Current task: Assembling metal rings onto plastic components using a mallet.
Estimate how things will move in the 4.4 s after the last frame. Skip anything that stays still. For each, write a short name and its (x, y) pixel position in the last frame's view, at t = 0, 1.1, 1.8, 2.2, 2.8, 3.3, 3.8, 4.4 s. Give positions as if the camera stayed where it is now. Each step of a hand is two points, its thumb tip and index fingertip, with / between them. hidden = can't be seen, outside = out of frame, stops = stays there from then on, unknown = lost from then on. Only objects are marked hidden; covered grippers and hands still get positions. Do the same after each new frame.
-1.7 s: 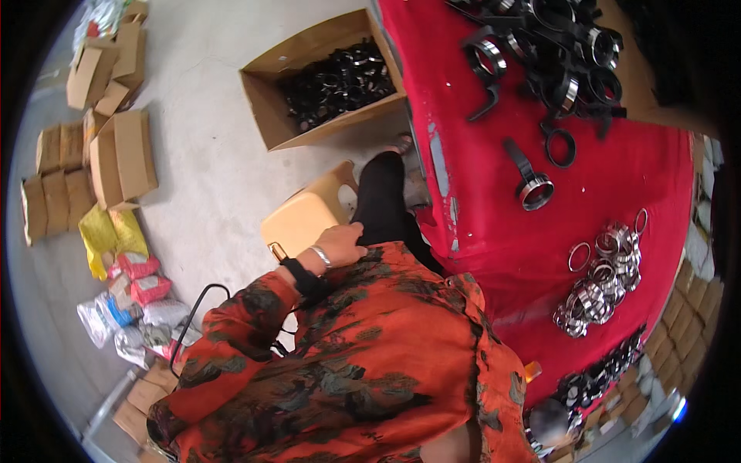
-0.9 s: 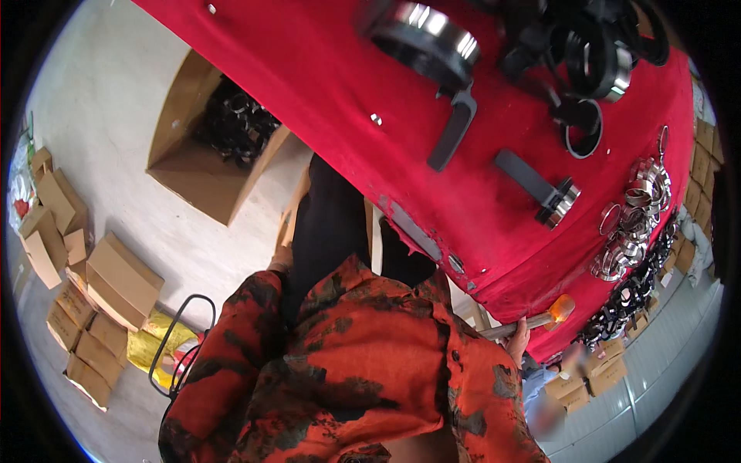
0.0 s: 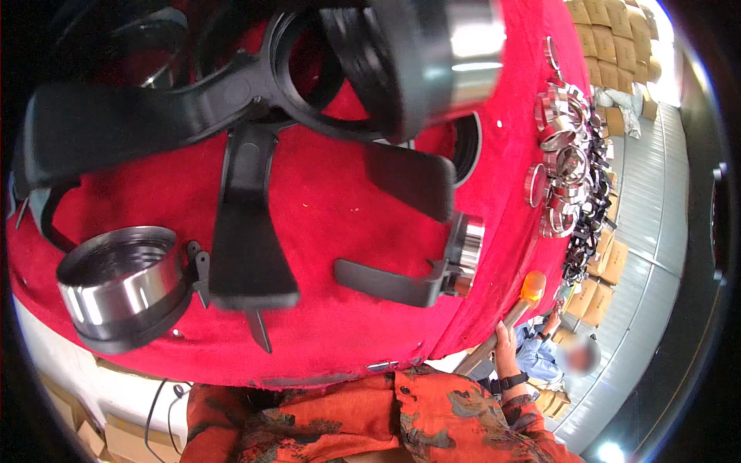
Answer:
orange-headed mallet with wooden handle: (520, 308) (513, 296) (512, 301) (511, 309) (488, 338) (469, 334) (442, 348) (446, 340)
black plastic handle collar with metal ring: (452, 260) (452, 260) (452, 260) (440, 213) (390, 341) (371, 312) (382, 319) (380, 328)
left hand: (229, 291)/(231, 290) (187, 291)/(195, 289) (409, 383)/(427, 366) (385, 208)/(383, 170) (355, 364)/(348, 356) (343, 350)/(334, 338) (353, 357)/(345, 349) (352, 360)/(344, 356)
right hand: (500, 325)/(495, 324) (503, 301)/(496, 301) (496, 312)/(493, 310) (495, 334)/(502, 310) (485, 376)/(464, 351) (476, 371)/(450, 351) (435, 387)/(419, 367) (430, 381)/(437, 350)

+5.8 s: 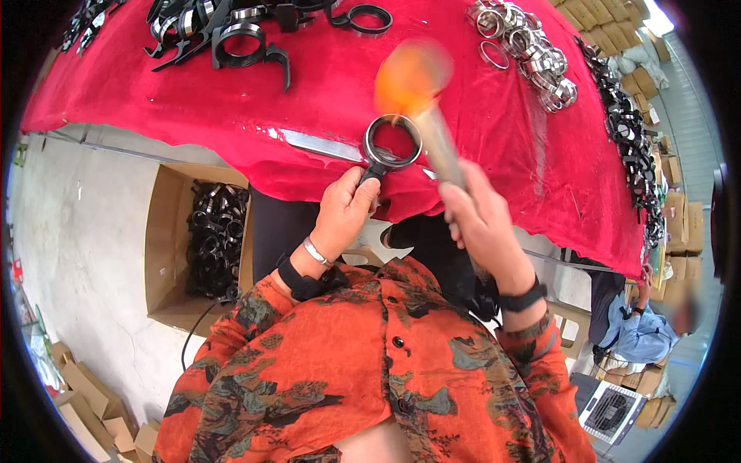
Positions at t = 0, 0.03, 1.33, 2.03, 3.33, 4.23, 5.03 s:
orange-headed mallet with wooden handle: (431, 125) (431, 121) (451, 182) (470, 91) (400, 113) (458, 177) (447, 113)
black plastic handle collar with metal ring: (391, 144) (390, 143) (370, 145) (383, 138) (381, 144) (379, 138) (376, 140)
left hand: (375, 179)/(369, 193) (374, 179)/(369, 194) (371, 173)/(367, 185) (370, 175)/(362, 189) (369, 176)/(361, 189) (365, 172)/(362, 190) (361, 184)/(348, 189)
right hand: (452, 180)/(445, 159) (453, 178)/(445, 161) (451, 235)/(457, 202) (460, 162)/(455, 172) (430, 180)/(442, 180) (470, 229)/(461, 237) (466, 164)/(460, 183)

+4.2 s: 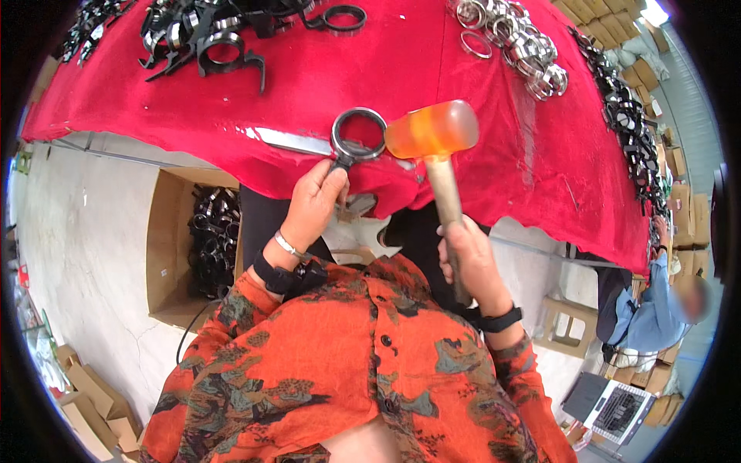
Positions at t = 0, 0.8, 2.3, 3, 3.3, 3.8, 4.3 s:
orange-headed mallet with wooden handle: (440, 171) (425, 107) (385, 104) (408, 82) (378, 99) (420, 111) (408, 157)
black plastic handle collar with metal ring: (358, 135) (354, 138) (342, 130) (342, 134) (351, 130) (239, 166) hidden
left hand: (344, 170)/(343, 188) (340, 183)/(329, 188) (333, 171)/(335, 183) (333, 170)/(335, 186) (337, 163)/(341, 178) (233, 205)/(239, 212) (271, 58)/(253, 67)
right hand: (454, 225)/(446, 234) (446, 157)/(442, 178) (408, 158)/(414, 175) (428, 146)/(427, 168) (400, 151)/(409, 170) (435, 179)/(422, 186) (431, 212)/(420, 220)

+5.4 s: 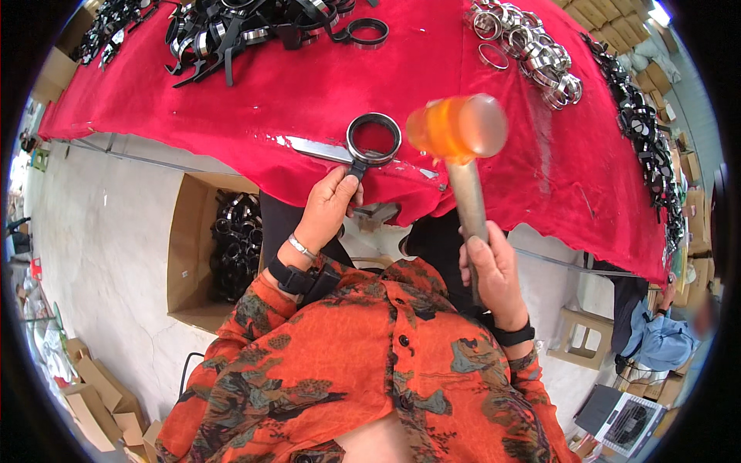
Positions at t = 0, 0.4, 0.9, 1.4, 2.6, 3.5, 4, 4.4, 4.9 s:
orange-headed mallet with wooden handle: (463, 174) (463, 162) (401, 148) (390, 111) (478, 167) (379, 127) (433, 99) (418, 83) (368, 131)
black plastic handle collar with metal ring: (373, 139) (370, 141) (363, 154) (370, 140) (365, 140) (358, 147) (361, 141) (361, 139) (356, 146)
right hand: (472, 238)/(464, 238) (474, 234)/(469, 235) (426, 216)/(439, 213) (422, 160)/(432, 177) (476, 233)/(472, 241) (413, 188)/(432, 188) (456, 158)/(459, 179) (437, 151)/(444, 167) (409, 178)/(427, 180)

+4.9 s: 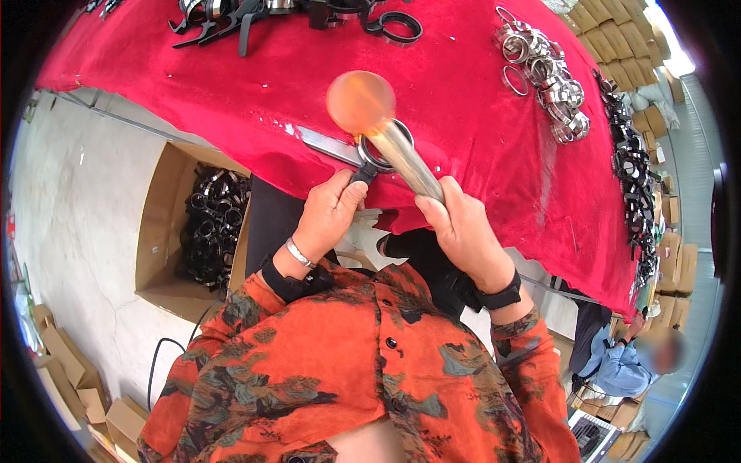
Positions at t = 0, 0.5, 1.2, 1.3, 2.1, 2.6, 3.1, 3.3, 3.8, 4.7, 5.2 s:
orange-headed mallet with wooden handle: (388, 139) (458, 143) (462, 186) (476, 203) (468, 173) (460, 185) (464, 156) (442, 150) (416, 121) (465, 187) (458, 192)
black plastic handle collar with metal ring: (375, 154) (378, 150) (375, 145) (377, 144) (370, 151) (375, 179) (369, 156) (375, 156) (373, 152) hidden hidden
left hand: (364, 185)/(356, 200) (354, 184)/(351, 199) (350, 179)/(353, 192) (353, 180)/(353, 194) (346, 199)/(337, 187) (349, 214)/(343, 199) (344, 193)/(347, 205) (349, 192)/(349, 206) (348, 191)/(349, 206) (318, 109)/(315, 87) (369, 53)/(381, 36)
right hand: (423, 197)/(438, 200) (465, 205)/(459, 224) (473, 250)/(461, 261) (468, 264)/(463, 266) (468, 239)/(455, 247) (456, 244)/(447, 247) (472, 232)/(461, 239) (459, 214)/(453, 224) (443, 191)/(455, 201) (461, 248)/(454, 244) (457, 255)/(452, 248)

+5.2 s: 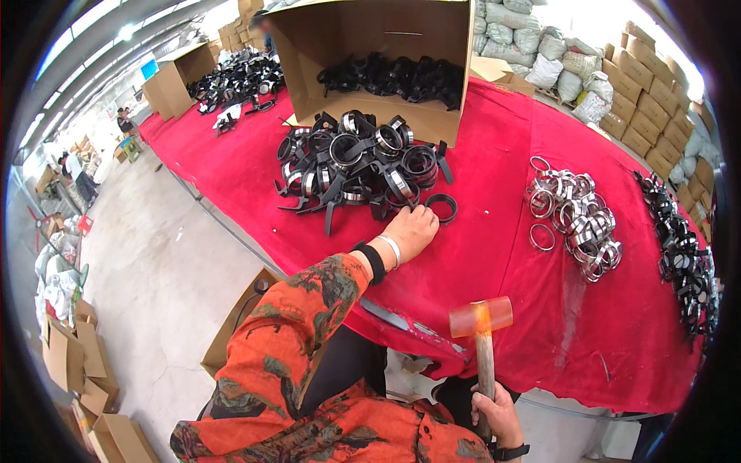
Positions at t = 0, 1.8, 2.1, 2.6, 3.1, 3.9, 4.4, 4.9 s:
orange-headed mallet with wooden handle: (484, 345) (449, 315) (398, 302) (463, 259) (463, 295) (394, 310) (429, 261) (442, 293)
black plastic handle collar with metal ring: (439, 210) (395, 299) (395, 302) (395, 298) (399, 296) (405, 296) (399, 299) (400, 300)
left hand: (420, 233)/(430, 217) (381, 319)/(384, 332) (386, 323)/(386, 334) (381, 321)/(383, 333) (384, 321)/(384, 334) stops
right hand: (476, 396)/(475, 390) (449, 386)/(466, 360) (422, 367)/(437, 343) (456, 331)/(469, 308) (462, 349)/(465, 334) (416, 367)/(427, 338) (434, 329)/(451, 296) (454, 341)/(471, 314)

